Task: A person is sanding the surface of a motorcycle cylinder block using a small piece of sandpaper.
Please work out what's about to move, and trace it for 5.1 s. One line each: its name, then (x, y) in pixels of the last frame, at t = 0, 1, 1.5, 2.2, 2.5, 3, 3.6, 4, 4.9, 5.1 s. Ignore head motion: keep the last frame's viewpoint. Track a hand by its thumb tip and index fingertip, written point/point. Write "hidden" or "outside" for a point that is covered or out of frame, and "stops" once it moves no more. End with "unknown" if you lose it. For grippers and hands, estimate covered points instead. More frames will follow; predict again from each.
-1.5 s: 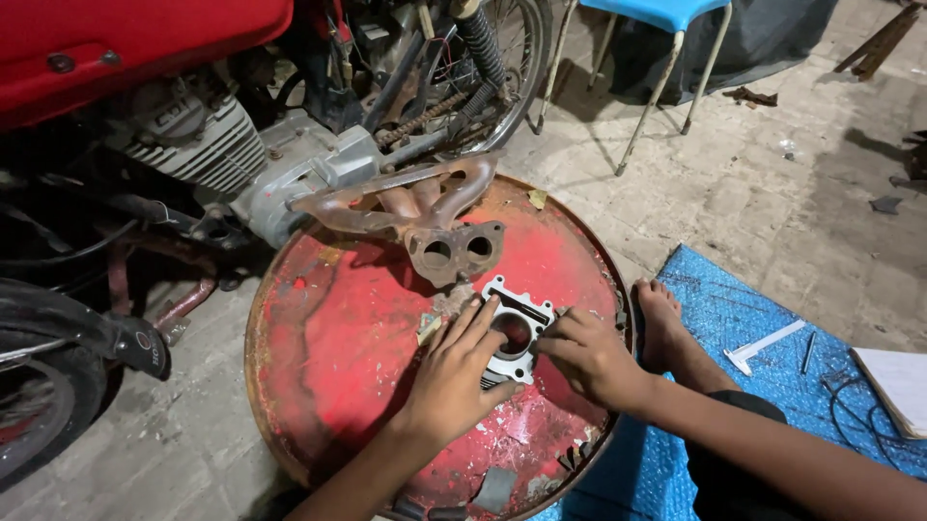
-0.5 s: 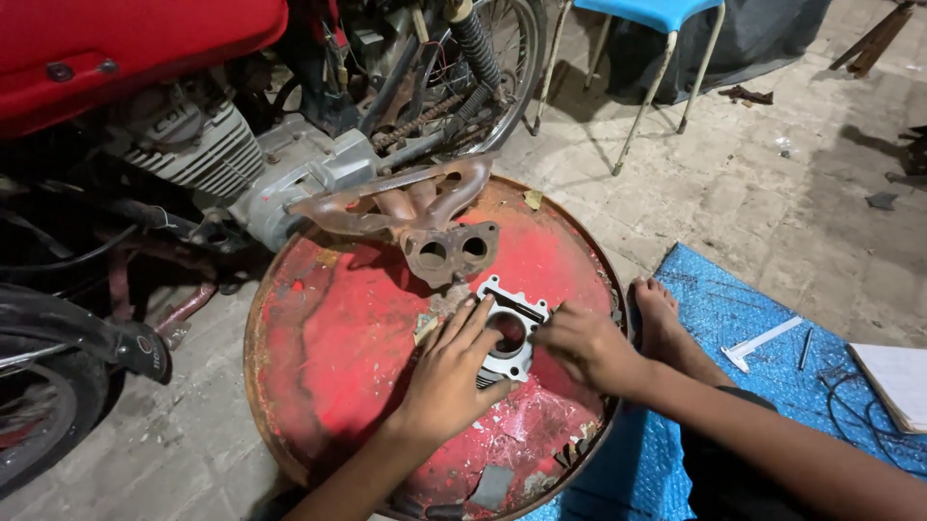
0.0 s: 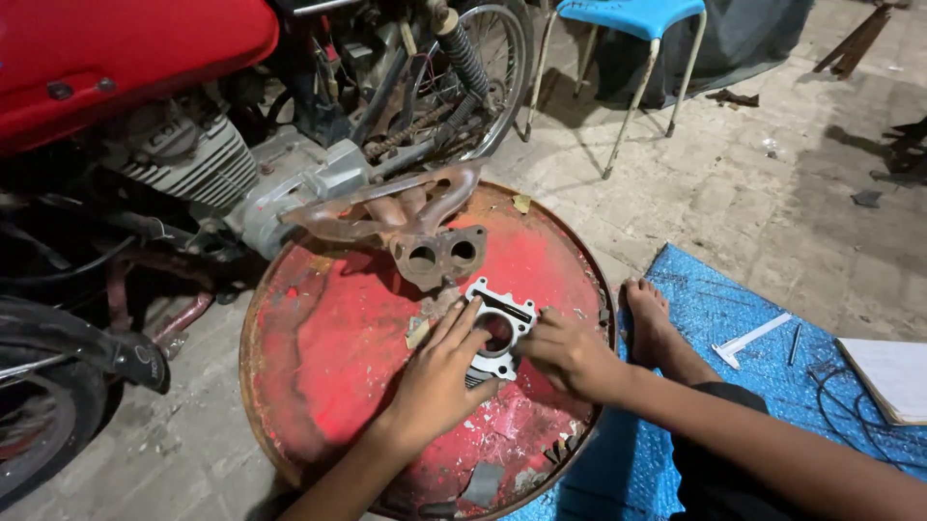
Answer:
right hand: (527, 355)/(516, 361) (519, 373)/(521, 366) (518, 365)/(519, 363) (529, 356)/(524, 355) (528, 360)/(531, 365) (519, 356)/(523, 370) (525, 361)/(532, 369) (536, 355)/(531, 363) (582, 401)/(572, 412) (571, 306)/(576, 278)

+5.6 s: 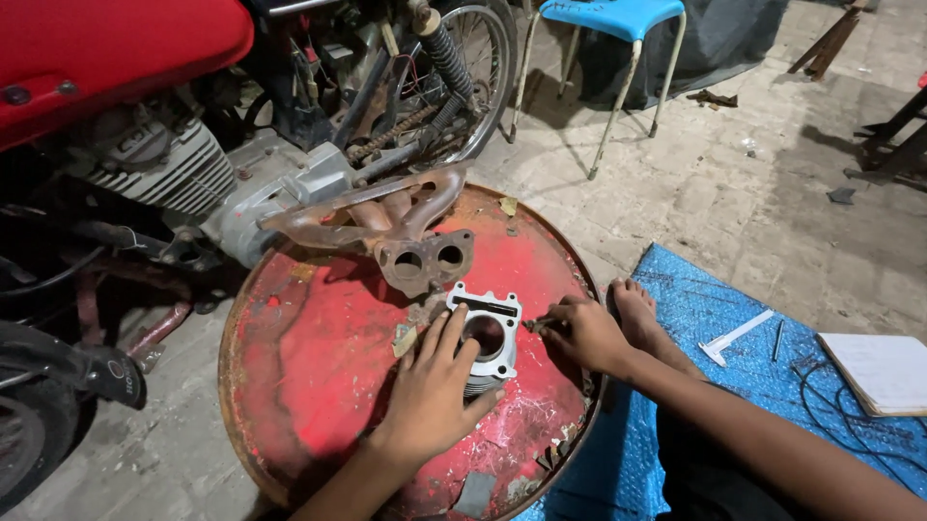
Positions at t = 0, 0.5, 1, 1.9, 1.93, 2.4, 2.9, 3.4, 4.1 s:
small folded gray sandpaper piece: (539, 324) (536, 341) (525, 346) (518, 356) (517, 357) (519, 358) (527, 353) (533, 348) (518, 351)
left hand: (502, 392)/(473, 365) (499, 393)/(473, 366) (500, 392)/(476, 362) (498, 387)/(474, 367) (498, 392)/(474, 366) (497, 407)/(475, 365) (498, 406)/(476, 369) (488, 404)/(476, 370) (475, 408)/(476, 369)
right hand: (544, 330)/(542, 323) (545, 341)/(554, 338) (521, 348)/(522, 349) (519, 361)/(515, 364) (521, 363)/(515, 365) (522, 365)/(522, 372) (518, 355)/(528, 367) (526, 335)/(527, 345) (519, 356)/(516, 360)

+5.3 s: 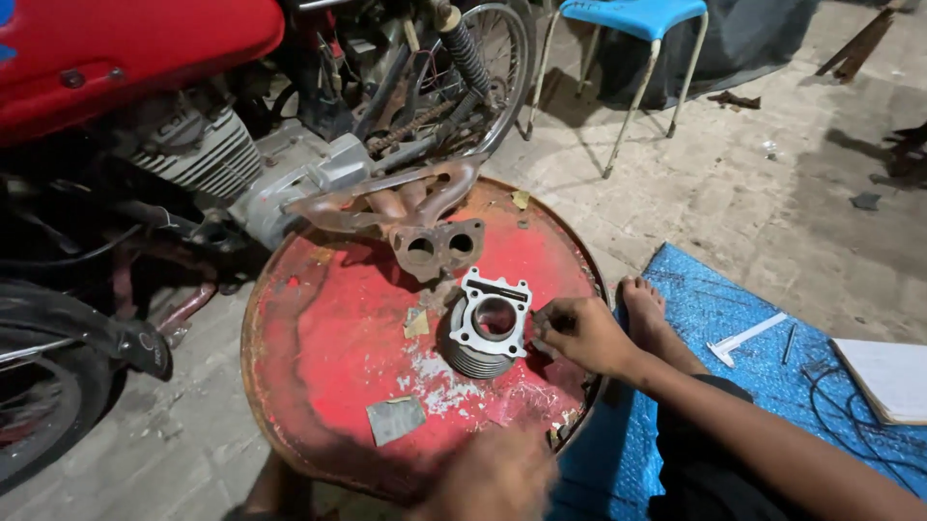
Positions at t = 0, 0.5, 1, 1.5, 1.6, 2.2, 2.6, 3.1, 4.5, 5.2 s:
silver motorcycle cylinder block: (491, 321) (491, 321) (491, 321) (496, 287) (495, 284) (491, 278) (494, 300) (496, 312) (495, 317) (499, 319)
small folded gray sandpaper piece: (540, 331) (532, 323) (539, 326) (535, 309) (535, 309) (535, 309) (534, 300) (529, 329) (527, 336) (526, 340)
right hand: (543, 333)/(539, 327) (532, 330)/(531, 331) (539, 327)/(539, 325) (545, 296)/(549, 293) (549, 293)/(552, 289) (561, 277)/(561, 274) (529, 300)/(529, 300) (526, 340)/(522, 342) (526, 342)/(521, 345) (531, 356)/(525, 341)

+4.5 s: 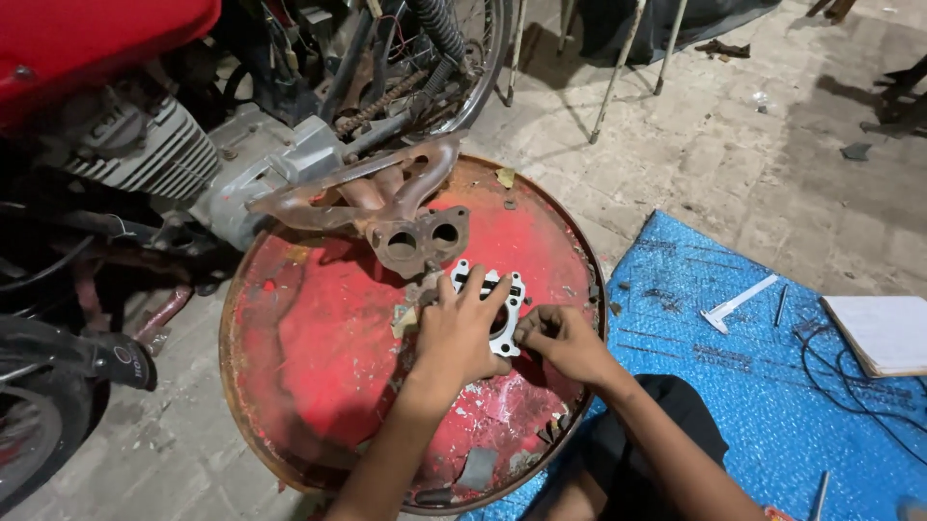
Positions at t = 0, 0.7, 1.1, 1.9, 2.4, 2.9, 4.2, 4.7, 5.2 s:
small folded gray sandpaper piece: (521, 333) (521, 339) (521, 328) (519, 337) (516, 333) (512, 338) (510, 347) stops

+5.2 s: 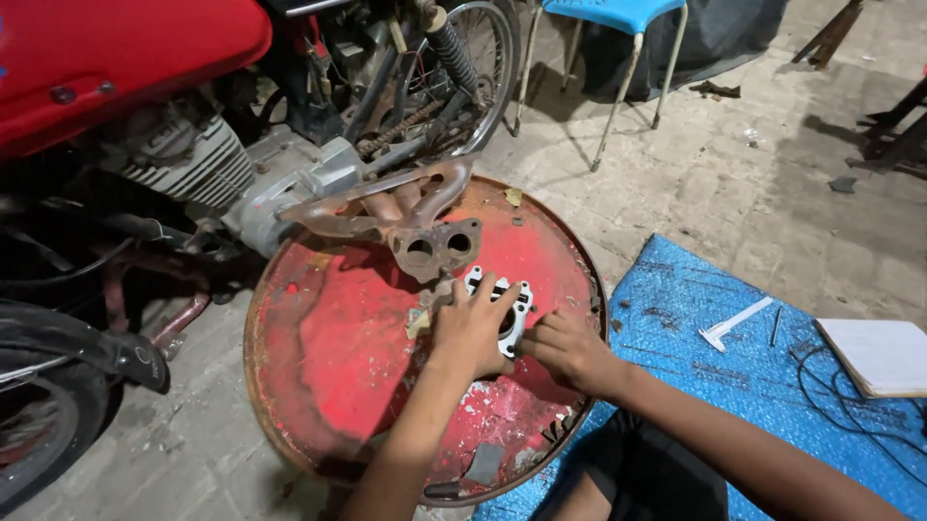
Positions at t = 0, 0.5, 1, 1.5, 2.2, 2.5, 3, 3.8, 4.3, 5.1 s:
small folded gray sandpaper piece: (521, 346) (525, 341) (526, 325) (511, 348) (518, 352) (520, 349) (519, 350) (524, 340) (518, 338) (518, 348)
left hand: (505, 371)/(514, 291) (505, 369)/(514, 291) (506, 370)/(514, 291) (507, 372)/(515, 290) (503, 359)/(514, 284) (504, 356)/(500, 281) (500, 352)/(504, 275) (514, 354)/(511, 270) (493, 336)/(510, 271) (486, 333)/(510, 272)
right hand: (533, 345)/(517, 344) (524, 349)/(522, 343) (529, 326)/(523, 326) (528, 345)/(507, 343) (530, 350)/(513, 346) (533, 343)/(518, 342) (533, 343)/(516, 346) (533, 337)/(522, 337) (527, 364)/(515, 336) (525, 363)/(514, 345)

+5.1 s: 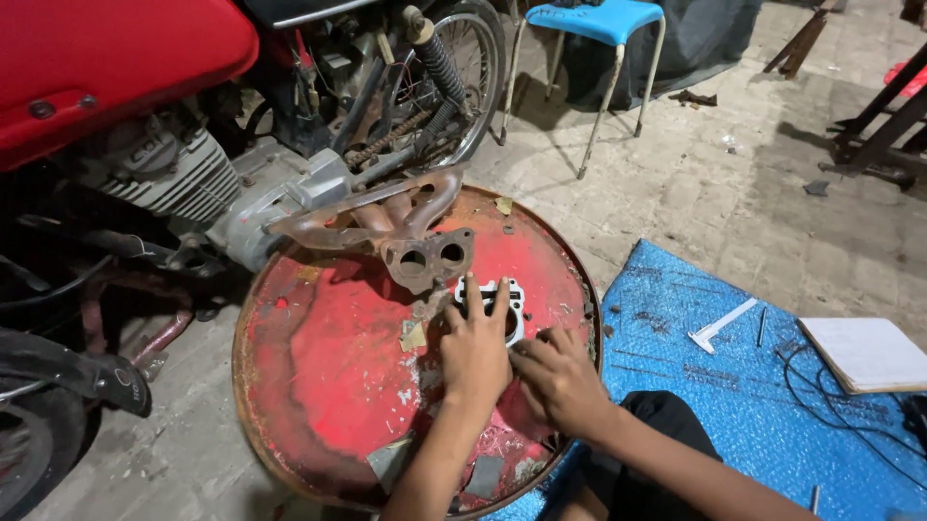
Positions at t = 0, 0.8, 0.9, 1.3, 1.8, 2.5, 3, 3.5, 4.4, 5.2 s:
left hand: (481, 342)/(503, 280) (509, 361)/(502, 283) (505, 362)/(502, 283) (507, 366)/(501, 287) (503, 363)/(497, 290) (496, 368)/(496, 291) (493, 368)/(496, 292) (503, 369)/(497, 295) (510, 370)/(496, 299) (511, 370)/(497, 299)
right hand: (521, 371)/(510, 353) (515, 348)/(512, 345) (513, 349)/(512, 345) (518, 348)/(513, 344) (515, 345)/(514, 342) (517, 343)/(511, 342) (522, 347)/(513, 344) (523, 344)/(515, 343) (522, 342)/(517, 343) (516, 341)/(515, 343)

